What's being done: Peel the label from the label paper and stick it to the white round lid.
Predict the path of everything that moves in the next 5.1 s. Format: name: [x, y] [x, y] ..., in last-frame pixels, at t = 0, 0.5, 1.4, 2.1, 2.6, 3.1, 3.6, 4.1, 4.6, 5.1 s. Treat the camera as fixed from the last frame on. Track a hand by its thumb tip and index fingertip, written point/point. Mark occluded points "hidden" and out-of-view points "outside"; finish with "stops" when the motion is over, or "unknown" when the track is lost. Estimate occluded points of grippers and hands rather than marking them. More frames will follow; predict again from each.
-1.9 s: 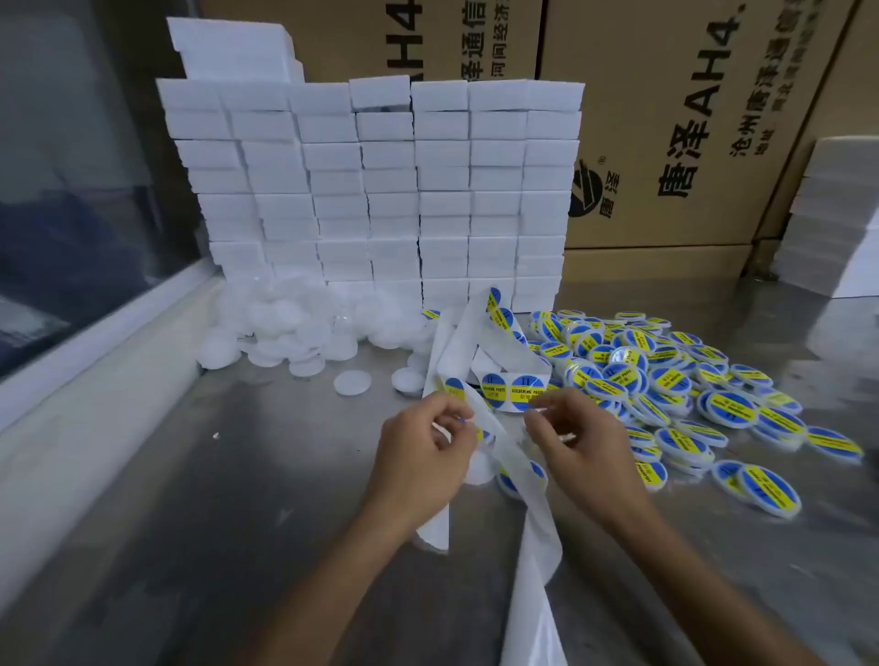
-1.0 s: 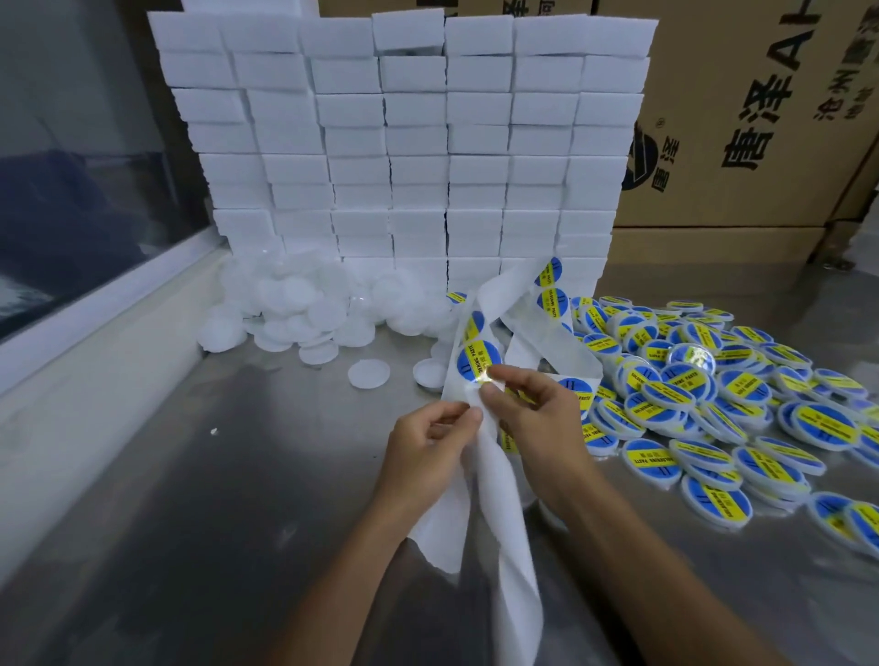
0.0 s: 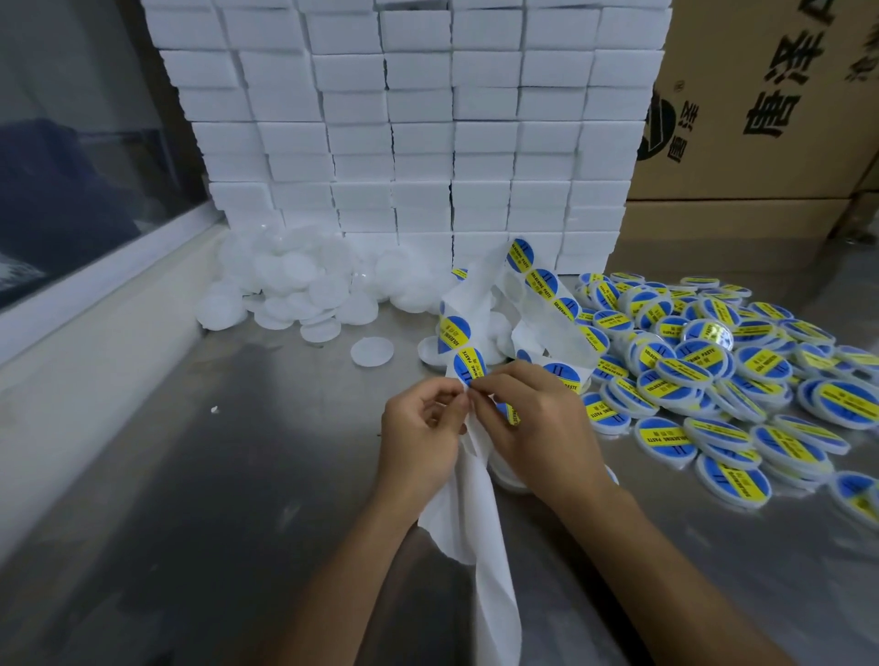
long white label backing strip: [474, 419] [474, 416] [480, 389] stops
round blue and yellow label: [468, 365] [475, 364] [523, 336] [517, 335] [509, 344] [514, 341] [470, 365] [465, 367] stops
white round lid: [371, 352] [371, 352] [373, 350] [387, 346] [383, 359] [422, 361] [452, 365] [460, 367] stops
left hand: [462, 397]/[474, 389] [466, 396]/[479, 389] [385, 371]/[385, 347] [365, 348]/[373, 353] [362, 372]/[366, 354] [401, 372]/[399, 364] [433, 373]/[428, 362] [440, 375]/[434, 363] [442, 374]/[431, 364] [450, 377]/[440, 367]
right hand: [477, 389]/[476, 386] [484, 387]/[486, 387] [544, 353]/[540, 349] [533, 355]/[538, 339] [527, 360]/[540, 334] [535, 351]/[535, 347] [495, 368]/[496, 355] [490, 371]/[493, 356] [483, 376]/[486, 360] [477, 385]/[481, 363]

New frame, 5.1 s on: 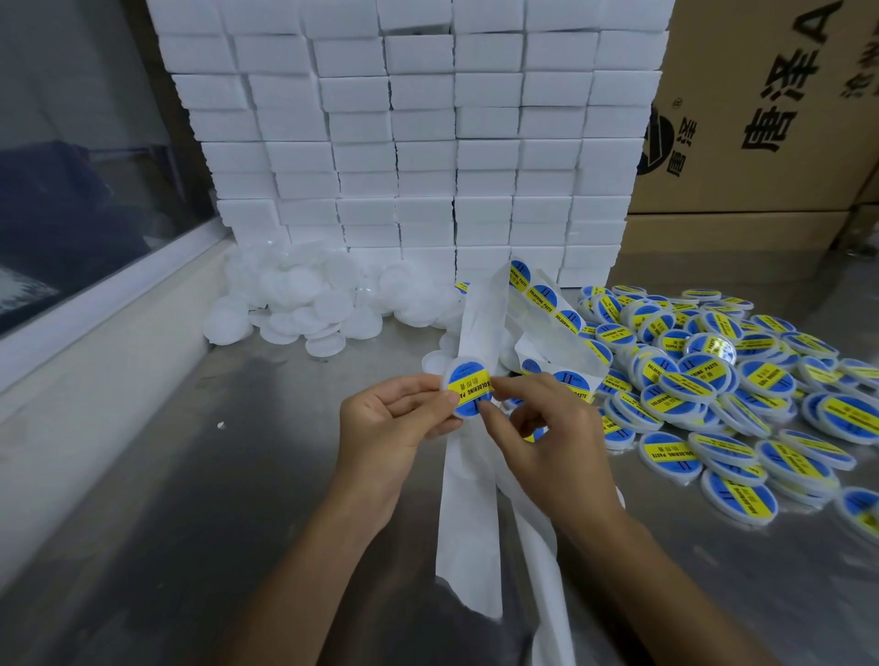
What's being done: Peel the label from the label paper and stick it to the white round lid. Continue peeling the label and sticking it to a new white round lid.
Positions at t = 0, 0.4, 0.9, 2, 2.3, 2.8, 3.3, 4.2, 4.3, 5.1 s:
round blue and yellow label: [468, 389] [481, 379] [493, 397] [480, 409] [478, 405] [473, 405] [483, 403] hidden hidden [661, 360]
white round lid: [467, 387] [480, 379] [492, 397] [480, 409] [478, 405] [473, 405] [483, 403] hidden hidden [661, 361]
left hand: [455, 394]/[445, 384] [455, 399]/[463, 379] [464, 408]/[477, 393] [457, 397]/[466, 387] [459, 400]/[458, 390] [449, 397]/[457, 388] [454, 399]/[458, 386] [471, 444]/[463, 407] [469, 443]/[464, 416] [475, 440]/[472, 425]
right hand: [482, 402]/[486, 379] [473, 404]/[499, 352] [508, 379]/[501, 365] [496, 397]/[496, 374] [489, 404]/[489, 381] [494, 396]/[487, 372] [458, 429]/[474, 379] [645, 358]/[651, 355] [639, 353]/[644, 351] [478, 427]/[478, 370]

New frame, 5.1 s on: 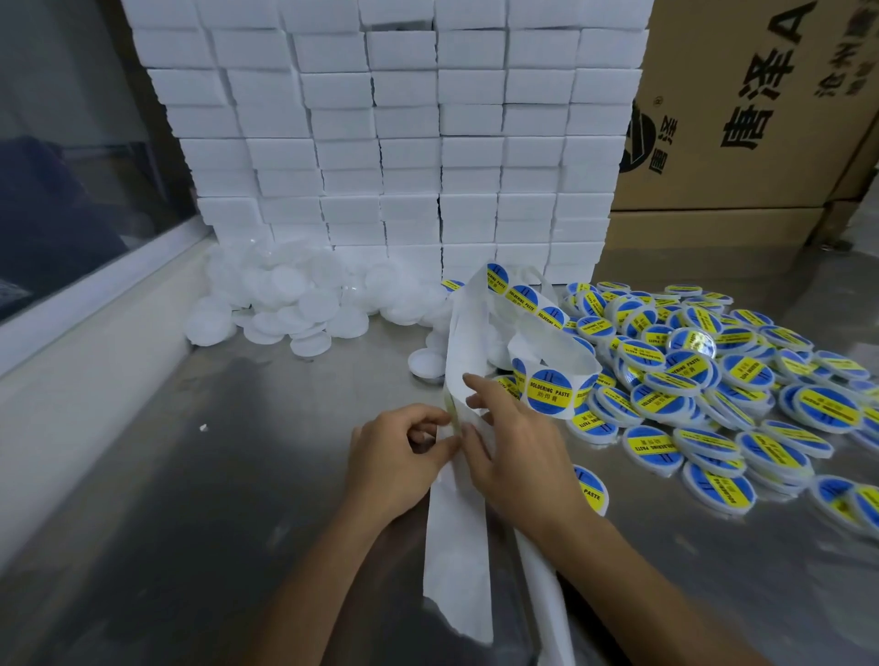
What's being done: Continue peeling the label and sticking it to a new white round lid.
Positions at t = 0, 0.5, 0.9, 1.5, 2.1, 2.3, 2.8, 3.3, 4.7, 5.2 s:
long white label backing strip: [464, 419] [469, 420] [487, 419] [467, 419] [465, 427] [465, 428] [468, 426] [463, 419] [468, 449] [468, 449]
round blue and yellow label: hidden [477, 390] [485, 374] [468, 367] [461, 381] [461, 383] [528, 355] [494, 354] [522, 320] [502, 313]
white round lid: [310, 343] [310, 343] [310, 343] [310, 343] [310, 343] [310, 343] [310, 343] [310, 343] [368, 348] [466, 390]
round blue and yellow label: hidden hidden hidden [460, 324] [442, 347] [440, 349] [445, 351] [430, 366] hidden hidden
left hand: [461, 437]/[458, 422] [466, 428]/[461, 424] [472, 406]/[476, 414] [459, 398]/[459, 382] [455, 406]/[463, 409] [453, 408]/[464, 409] [441, 409]/[455, 408] [447, 426]/[447, 424] [353, 364]/[359, 362] [422, 377]/[438, 383]
right hand: [464, 425]/[463, 368] [485, 422]/[472, 408] [500, 402]/[487, 375] [477, 400]/[472, 382] [472, 406]/[475, 403] [473, 405]/[477, 407] [556, 362]/[554, 365] [511, 378]/[509, 369] [524, 353]/[534, 330] [484, 383]/[515, 337]

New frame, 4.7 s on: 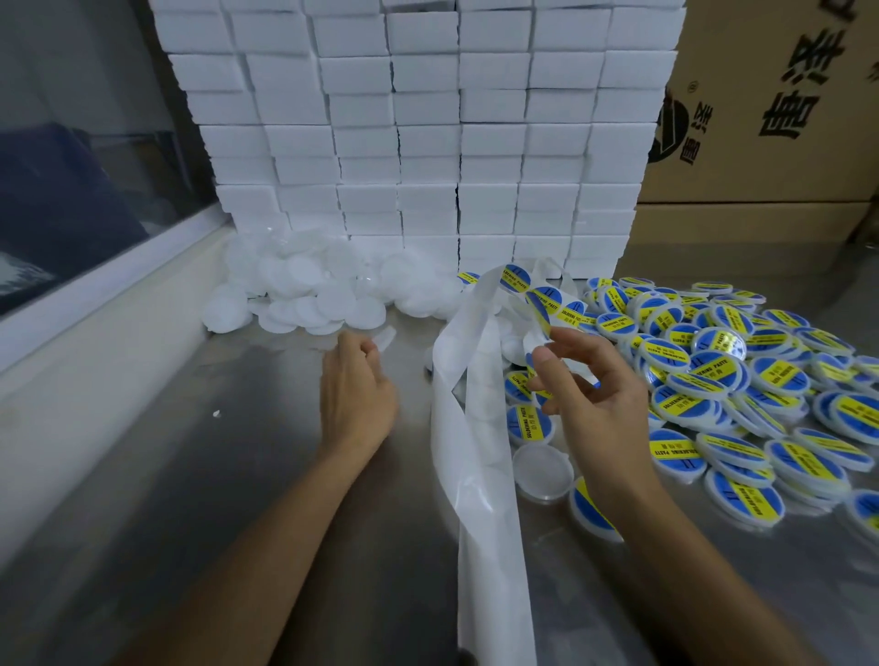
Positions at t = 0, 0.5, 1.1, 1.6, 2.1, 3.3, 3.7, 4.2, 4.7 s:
round blue and yellow label: [538, 314] [517, 307] [548, 323] [493, 373] [488, 377] [498, 384] [496, 377] [510, 387] [521, 395]
white round lid: [379, 339] [477, 387] [491, 382] [487, 383] [486, 380] [496, 384] [495, 378] [511, 387] [521, 395]
left hand: [365, 355]/[371, 353] [433, 371]/[449, 377] [473, 394]/[466, 380] [469, 390]/[460, 375] [473, 390]/[469, 375] [486, 401]/[473, 384] [493, 402]/[483, 365] [485, 392]/[507, 373] [494, 397]/[506, 371]
right hand: [540, 349]/[551, 326] [497, 379]/[530, 332] [566, 345]/[563, 343] [517, 376]/[517, 369] [513, 380]/[513, 372] [515, 381]/[517, 380] [500, 383]/[517, 357] [531, 371]/[522, 368] [535, 362]/[530, 382]

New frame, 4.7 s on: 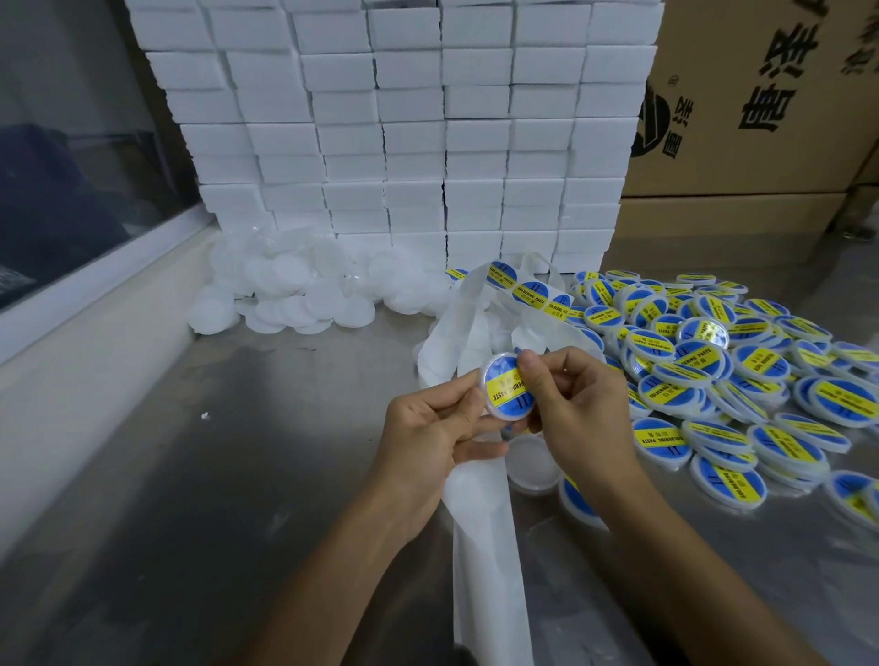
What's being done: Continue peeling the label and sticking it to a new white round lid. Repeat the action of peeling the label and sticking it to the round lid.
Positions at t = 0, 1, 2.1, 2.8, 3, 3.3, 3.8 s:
long white label backing strip: [479, 467] [479, 467] [479, 467] [469, 431] [469, 433] [465, 431] [468, 407]
round blue and yellow label: [508, 387] [482, 389] [499, 376] [529, 365] [625, 352] [640, 353] [668, 353]
white round lid: [508, 387] [482, 389] [497, 376] [527, 366] [625, 354] [640, 354] [668, 354]
left hand: [483, 391]/[495, 365] [469, 377]/[469, 365] [473, 387]/[483, 357] [451, 374]/[449, 372] [450, 383]/[421, 369] [451, 396]/[423, 381] [485, 408]/[467, 366]
right hand: [522, 355]/[518, 375] [488, 382]/[500, 374] [488, 380]/[501, 353] [507, 388]/[525, 347] [603, 366]/[619, 351] [660, 373]/[659, 362] [514, 371]/[521, 346]

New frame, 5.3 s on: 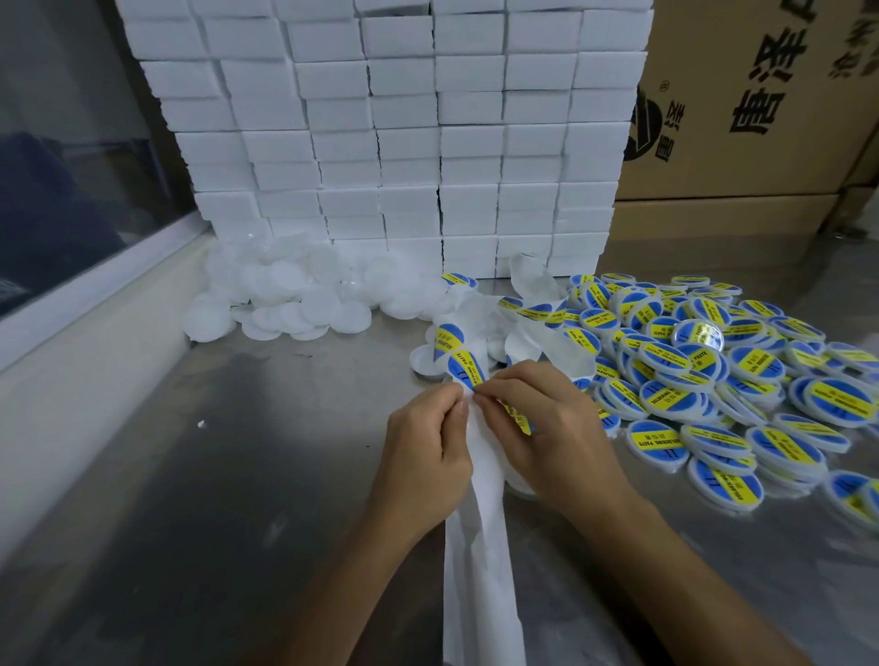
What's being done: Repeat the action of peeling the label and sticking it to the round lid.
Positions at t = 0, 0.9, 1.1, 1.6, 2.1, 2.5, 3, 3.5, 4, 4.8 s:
round blue and yellow label: [466, 369] [535, 338] [525, 351] [520, 338] [519, 343] [519, 330] [505, 311] [516, 313] [506, 318] [466, 389]
white round lid: hidden hidden hidden hidden hidden [371, 365] [428, 373] [460, 379] [457, 377] [464, 390]
left hand: [457, 397]/[450, 428] [432, 384]/[411, 395] [375, 358]/[374, 359] [361, 332]/[348, 314] [369, 331]/[350, 329] [393, 370]/[358, 357] [451, 396]/[404, 344] [474, 407]/[429, 348] [437, 399]/[446, 388] [443, 400]/[452, 389]
right hand: [484, 393]/[480, 386] [555, 351]/[547, 352] [550, 350]/[547, 343] [544, 350]/[543, 342] [536, 358]/[541, 341] [533, 356]/[535, 339] [480, 384]/[516, 324] [490, 384]/[526, 325] [495, 381]/[517, 335] [491, 384]/[490, 375]

